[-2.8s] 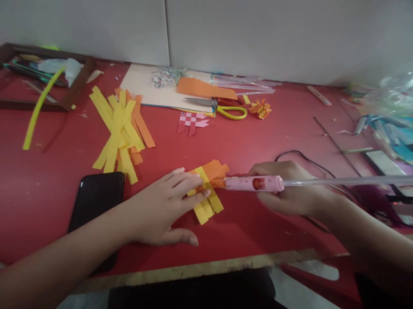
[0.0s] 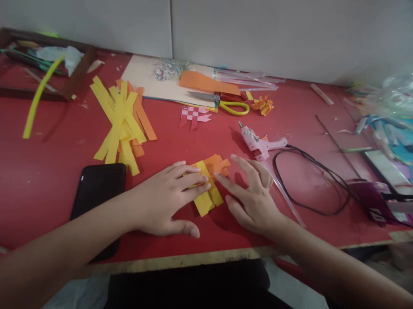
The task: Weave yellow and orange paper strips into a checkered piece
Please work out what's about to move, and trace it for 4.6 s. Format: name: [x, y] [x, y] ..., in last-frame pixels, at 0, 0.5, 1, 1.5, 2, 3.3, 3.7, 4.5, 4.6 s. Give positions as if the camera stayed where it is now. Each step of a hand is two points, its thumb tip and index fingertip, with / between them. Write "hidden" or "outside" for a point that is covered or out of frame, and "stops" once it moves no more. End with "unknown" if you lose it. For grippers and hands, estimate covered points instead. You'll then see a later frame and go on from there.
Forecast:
yellow and orange woven paper piece: [208, 183] [208, 182] [209, 183] [204, 177] stops
pink hot glue gun: [259, 143] [259, 143] [259, 143] [259, 143] [259, 143] [259, 143] [259, 145] [295, 137] [291, 139]
left hand: [202, 237]/[211, 188] [201, 233]/[212, 187] [195, 187]/[206, 184] [199, 189]/[199, 177] [199, 191]/[197, 188] [196, 188]/[203, 186] [198, 189]/[203, 178] [197, 188]/[200, 176] [196, 188]/[200, 175]
right hand: [230, 193]/[216, 176] [237, 184]/[227, 167] [229, 186]/[228, 184] [220, 190]/[223, 181] [218, 202]/[214, 202] [222, 183]/[212, 167] [270, 154]/[260, 143] [277, 143]/[278, 137] unknown

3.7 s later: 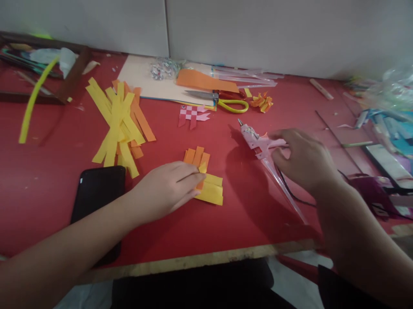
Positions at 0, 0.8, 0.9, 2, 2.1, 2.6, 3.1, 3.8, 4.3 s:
pink hot glue gun: [259, 143] [296, 134] [293, 137] [242, 172] [243, 171] [236, 167] [248, 156] [262, 144] [262, 144]
left hand: [200, 189]/[205, 178] [198, 188]/[201, 176] [198, 188]/[201, 176] [197, 189]/[201, 175] [197, 189]/[201, 176] [198, 190]/[201, 179] [195, 189]/[198, 178] [200, 189]/[199, 182] [200, 190]/[198, 184]
right hand: [271, 153]/[261, 141] [278, 141]/[279, 134] unknown

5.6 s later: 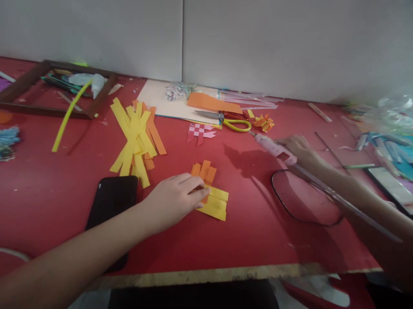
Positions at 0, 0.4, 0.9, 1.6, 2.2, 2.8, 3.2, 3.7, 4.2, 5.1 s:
yellow and orange woven paper piece: [208, 191] [208, 191] [207, 189] [203, 178] [210, 196] [206, 199] [209, 196] [204, 177] [203, 165] [205, 162]
left hand: [200, 200]/[206, 192] [198, 197]/[208, 192] [197, 191]/[195, 188] [203, 203]/[206, 190] [205, 188]/[199, 182] [210, 192]/[204, 185] [206, 184]/[202, 175] [190, 162]/[188, 158] [194, 167]/[189, 157] [191, 164]/[189, 164]

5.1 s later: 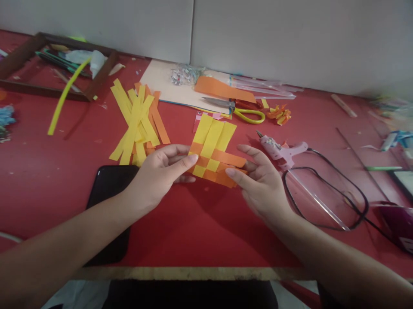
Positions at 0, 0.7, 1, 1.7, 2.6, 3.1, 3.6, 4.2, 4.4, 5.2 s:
yellow and orange woven paper piece: [213, 154] [214, 155] [214, 155] [213, 157] [213, 172] [215, 171] [225, 177] [218, 174] stops
left hand: [197, 156]/[195, 155] [199, 156]/[191, 152] [199, 157]/[191, 152] [197, 159]/[191, 150] [204, 167]/[197, 163] [202, 164]/[196, 163] [201, 194]/[216, 193] [200, 188]/[210, 183] [200, 188]/[209, 185] [203, 191]/[205, 189]
right hand: [228, 168]/[238, 149] [229, 166]/[238, 150] [230, 166]/[240, 150] [230, 167]/[236, 152] [222, 174]/[227, 159] [223, 172]/[226, 159] [231, 167]/[226, 170] [233, 201]/[219, 186] [234, 199]/[219, 186] [233, 199]/[230, 198]

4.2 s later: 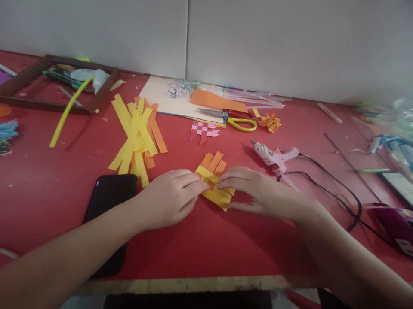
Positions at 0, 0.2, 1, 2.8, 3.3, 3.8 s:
pink hot glue gun: [272, 159] [272, 159] [272, 159] [282, 198] [248, 196] [248, 195]
left hand: [196, 195]/[207, 189] [197, 195]/[206, 192] [199, 198]/[202, 196] [204, 207]/[208, 194] [204, 204]/[207, 192] [204, 203]/[206, 193]
right hand: [229, 207]/[215, 193] [230, 206]/[216, 193] [229, 205]/[226, 204] [278, 203]/[271, 203] [253, 199]/[251, 200] [254, 199]/[265, 199]

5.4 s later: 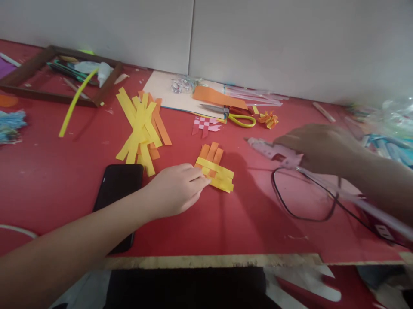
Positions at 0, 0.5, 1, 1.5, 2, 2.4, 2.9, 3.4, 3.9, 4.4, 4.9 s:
left hand: [200, 188]/[207, 184] [208, 201]/[212, 184] [206, 199]/[207, 180] [204, 198]/[206, 184] [198, 172]/[201, 169] [197, 173]/[195, 160] [208, 167]/[204, 160] [202, 166]/[194, 142] [206, 176]/[200, 147] [206, 173]/[198, 147] [208, 173]/[202, 154]
right hand: [285, 155]/[281, 152] [286, 153]/[270, 143] [222, 199]/[213, 182] [244, 199]/[232, 188] [220, 168]/[221, 167] [222, 169]/[228, 173] [222, 173]/[225, 178] [220, 177]/[213, 180] [222, 170]/[228, 158] [220, 173]/[230, 155] [218, 176]/[226, 155]

